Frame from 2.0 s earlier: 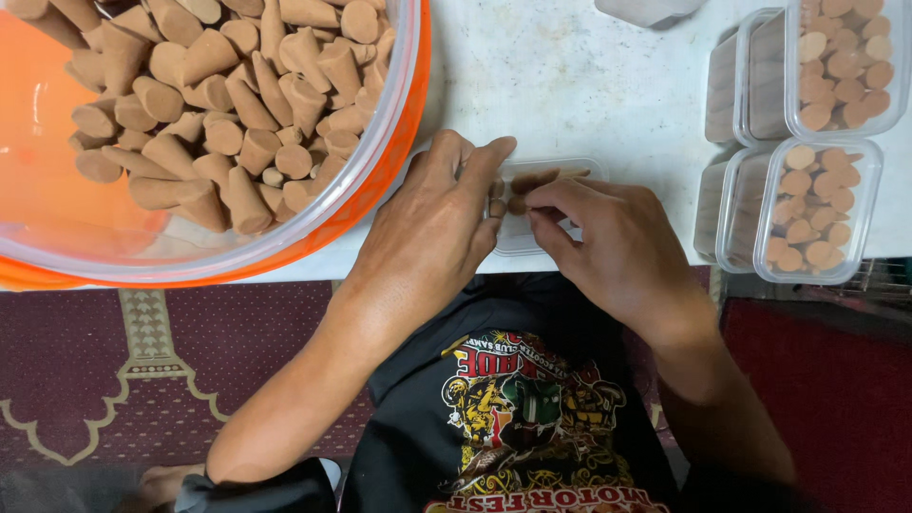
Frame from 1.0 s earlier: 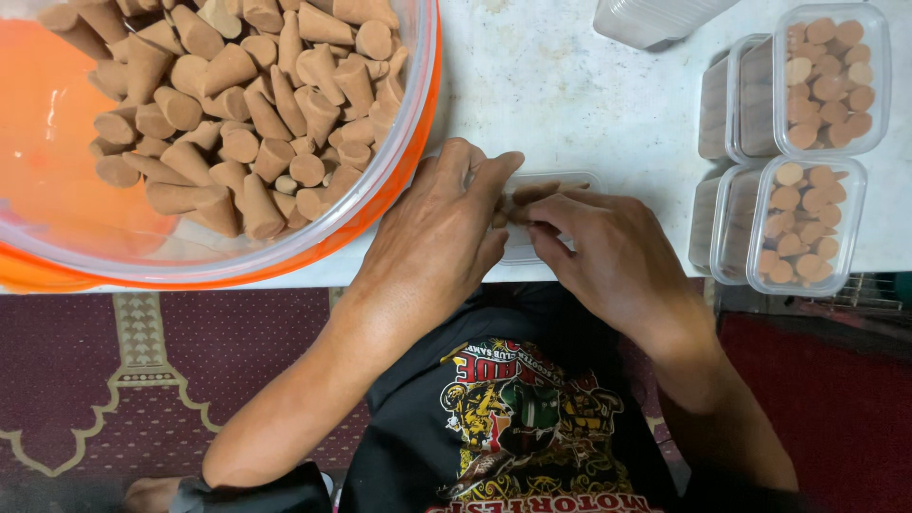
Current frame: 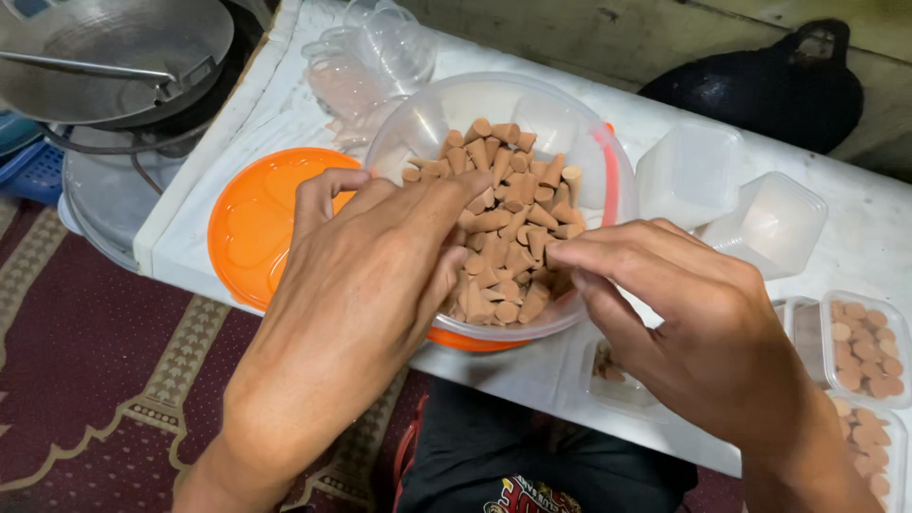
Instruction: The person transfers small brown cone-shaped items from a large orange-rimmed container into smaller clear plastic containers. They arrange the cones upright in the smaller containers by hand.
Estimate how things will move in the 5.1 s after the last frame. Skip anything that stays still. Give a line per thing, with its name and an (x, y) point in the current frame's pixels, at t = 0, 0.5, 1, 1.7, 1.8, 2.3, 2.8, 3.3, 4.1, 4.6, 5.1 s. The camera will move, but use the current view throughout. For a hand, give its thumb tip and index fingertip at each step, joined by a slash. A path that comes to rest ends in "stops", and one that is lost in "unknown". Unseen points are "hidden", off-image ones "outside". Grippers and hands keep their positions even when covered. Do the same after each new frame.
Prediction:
small brown cone: hidden hidden hidden (761, 361) (773, 382) (677, 379) (641, 366) (638, 369) hidden hidden hidden
left hand: (451, 257)/(485, 188) (489, 235)/(468, 250) (492, 239)/(478, 243) (758, 366)/(705, 349) (727, 368)/(732, 359) (639, 373)/(665, 328) (600, 367)/(642, 328) (601, 349)/(633, 336) (611, 374)/(651, 323) (544, 304)/(561, 243) (465, 202)/(448, 226)
right hand: (582, 278)/(556, 254) (520, 235)/(534, 250) (545, 232)/(545, 245) (762, 367)/(780, 348) (777, 392)/(796, 367) (693, 390)/(678, 376) (649, 377)/(645, 369) (650, 380)/(653, 384) (667, 393)/(664, 372) (643, 289)/(646, 285) (515, 268)/(505, 272)

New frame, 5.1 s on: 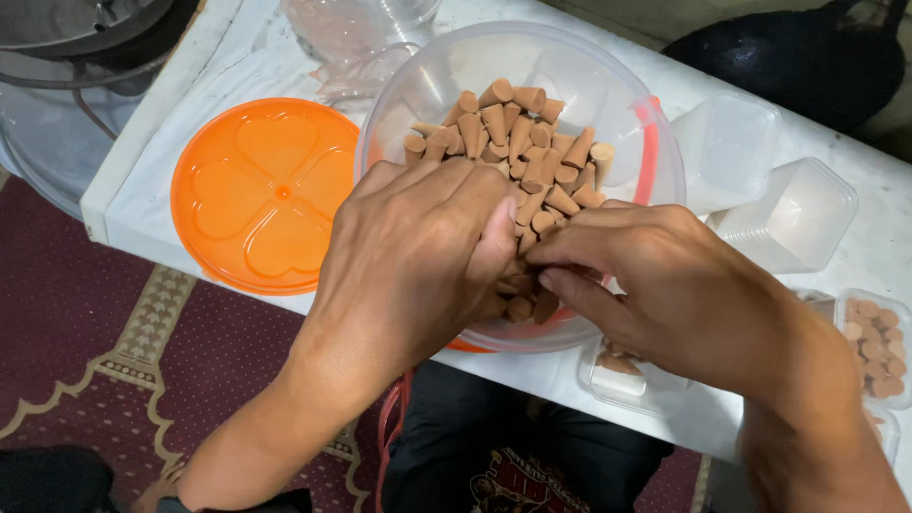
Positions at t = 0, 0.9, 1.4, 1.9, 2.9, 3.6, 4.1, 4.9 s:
small brown cone: hidden (635, 305) (673, 362) (694, 391) (661, 372) hidden hidden hidden
left hand: (499, 205)/(476, 232) (639, 339)/(637, 302) (788, 425)/(807, 408) (632, 360)/(668, 331) (626, 359)/(652, 338) (646, 425)/(706, 339) (597, 276)/(601, 241) (481, 185)/(491, 202)
right hand: (550, 282)/(535, 282) (639, 331)/(658, 293) (752, 413)/(758, 373) (685, 391)/(688, 394) (673, 385)/(671, 375) (713, 391)/(716, 399) (737, 323)/(711, 329) (620, 202)/(631, 242)

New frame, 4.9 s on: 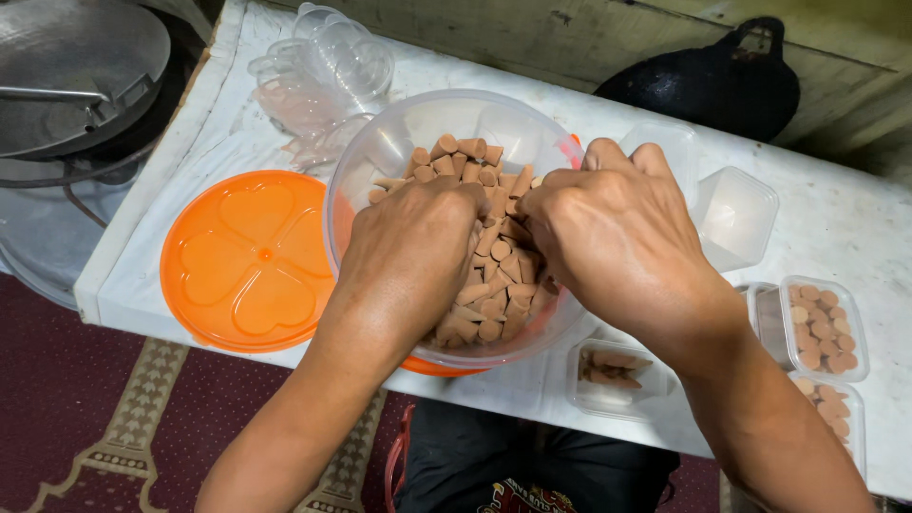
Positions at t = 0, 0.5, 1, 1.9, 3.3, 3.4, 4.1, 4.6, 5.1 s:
small brown cone: hidden hidden hidden (591, 292) (595, 389) (595, 389) hidden hidden hidden
left hand: (445, 227)/(456, 240) (426, 230)/(439, 230) (432, 230)/(440, 235) (602, 303)/(578, 306) (590, 384)/(597, 339) (590, 384)/(597, 339) (640, 454)/(627, 372) (395, 267)/(400, 208) (375, 253)/(398, 218)
right hand: (564, 228)/(578, 260) (500, 228)/(509, 240) (519, 246)/(503, 237) (614, 293)/(622, 277) (605, 399)/(595, 395) (607, 400)/(592, 394) (649, 388)/(627, 368) (508, 313)/(487, 297) (487, 296)/(474, 324)

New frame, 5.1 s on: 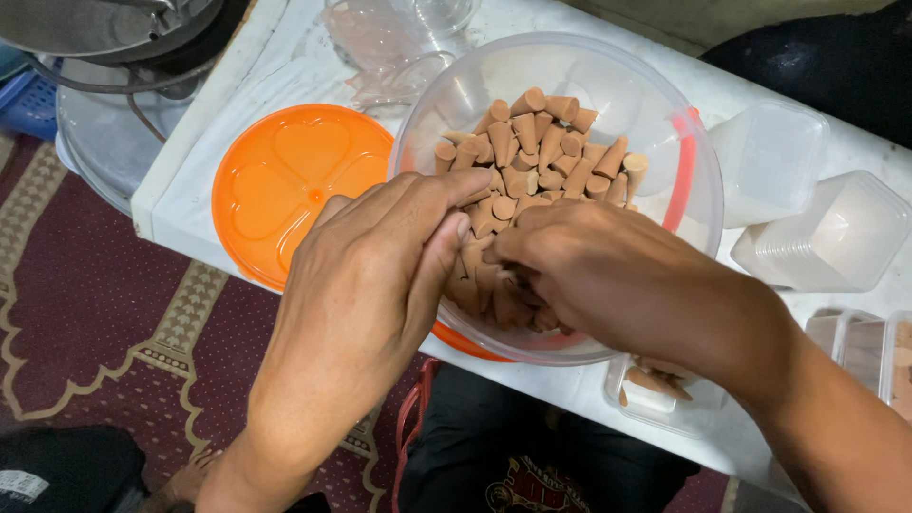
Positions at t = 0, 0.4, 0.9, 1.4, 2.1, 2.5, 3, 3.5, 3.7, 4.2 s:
small brown cone: hidden hidden (518, 269) (756, 359) (722, 429) (670, 402) (662, 400) (666, 401) (666, 401) hidden
left hand: (455, 223)/(485, 184) (474, 225)/(497, 190) (479, 246)/(504, 207) (765, 403)/(747, 382) (692, 400)/(709, 372) (644, 381)/(660, 345) (641, 386)/(663, 348) (644, 383)/(659, 327) (650, 383)/(659, 326) (655, 383)/(660, 334)
right hand: (558, 283)/(538, 311) (561, 261)/(574, 281) (542, 262)/(556, 275) (769, 375)/(783, 340) (715, 438)/(715, 423) (680, 418)/(663, 395) (667, 410)/(657, 402) (692, 424)/(673, 402) (678, 446)/(663, 398) (656, 436)/(642, 385)

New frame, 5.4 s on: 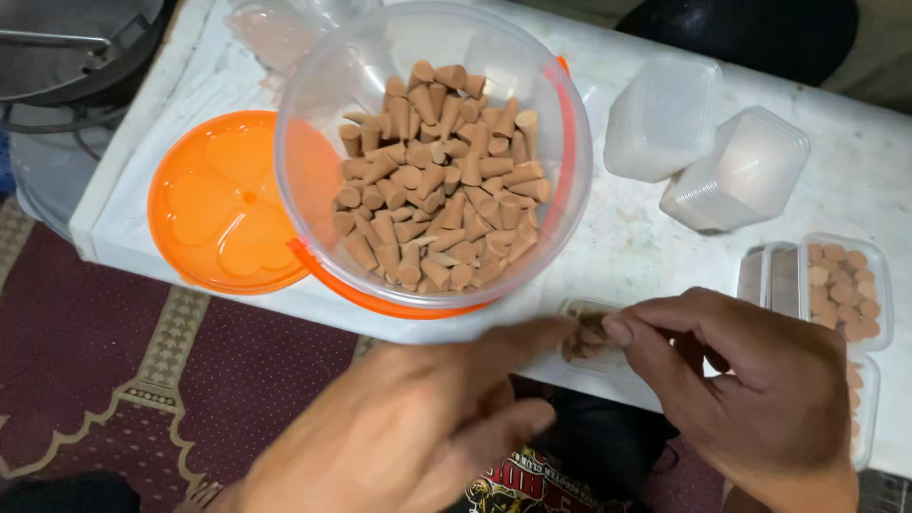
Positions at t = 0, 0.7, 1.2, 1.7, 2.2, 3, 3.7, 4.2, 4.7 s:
small brown cone: hidden hidden (450, 187) (681, 347) (618, 353) (618, 359) hidden hidden hidden
left hand: (546, 416)/(568, 333) (453, 227)/(413, 221) (429, 179)/(411, 196) (675, 387)/(710, 356) (604, 342)/(625, 298) (597, 356)/(619, 302) (597, 391)/(604, 310) (418, 179)/(443, 144) (411, 216)/(414, 216)
right hand: (621, 319)/(628, 325) (489, 206)/(495, 212) (489, 198)/(489, 202) (695, 363)/(693, 349) (626, 362)/(622, 357) (672, 379)/(667, 369) (657, 350)/(651, 341) (547, 197)/(539, 185) (520, 212)/(501, 191)

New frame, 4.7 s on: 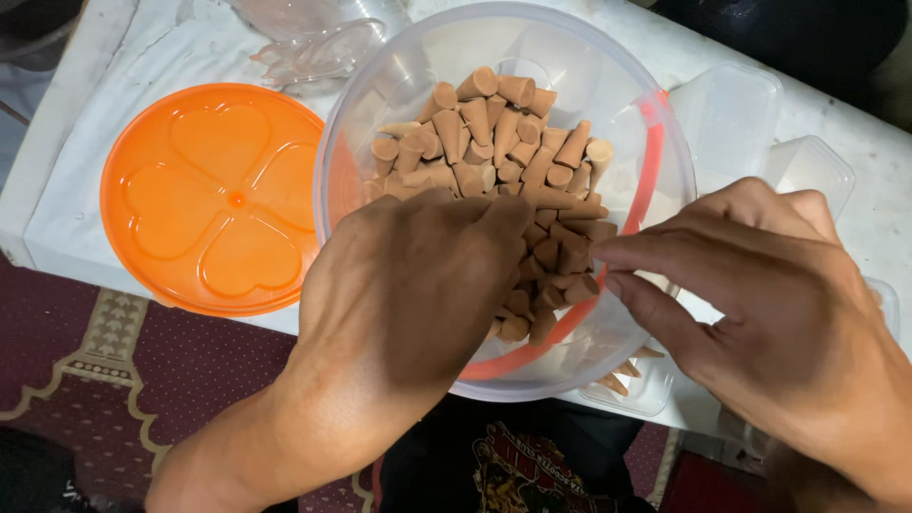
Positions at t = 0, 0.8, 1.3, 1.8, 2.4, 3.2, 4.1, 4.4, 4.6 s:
small clear plastic container: (624, 373) (624, 373) (624, 373) (624, 373) (624, 373) (624, 373) (647, 370) stops
small brown cone: hidden hidden (702, 393) (723, 425) (649, 395) hidden hidden hidden hidden
left hand: (473, 273)/(480, 277) (412, 309)/(414, 362) (647, 394)/(600, 426) (716, 420)/(740, 395) (665, 387)/(662, 386) (669, 392)/(669, 392) (625, 363)/(627, 328) (631, 365)/(620, 315) (637, 383)/(635, 332)
right hand: (620, 287)/(598, 260) (468, 314)/(493, 334) (731, 421)/(691, 364) (737, 438)/(710, 417) (661, 397)/(661, 399) (684, 411)/(693, 374) (694, 388)/(702, 361) (737, 394)/(736, 378) (715, 394)/(708, 374)

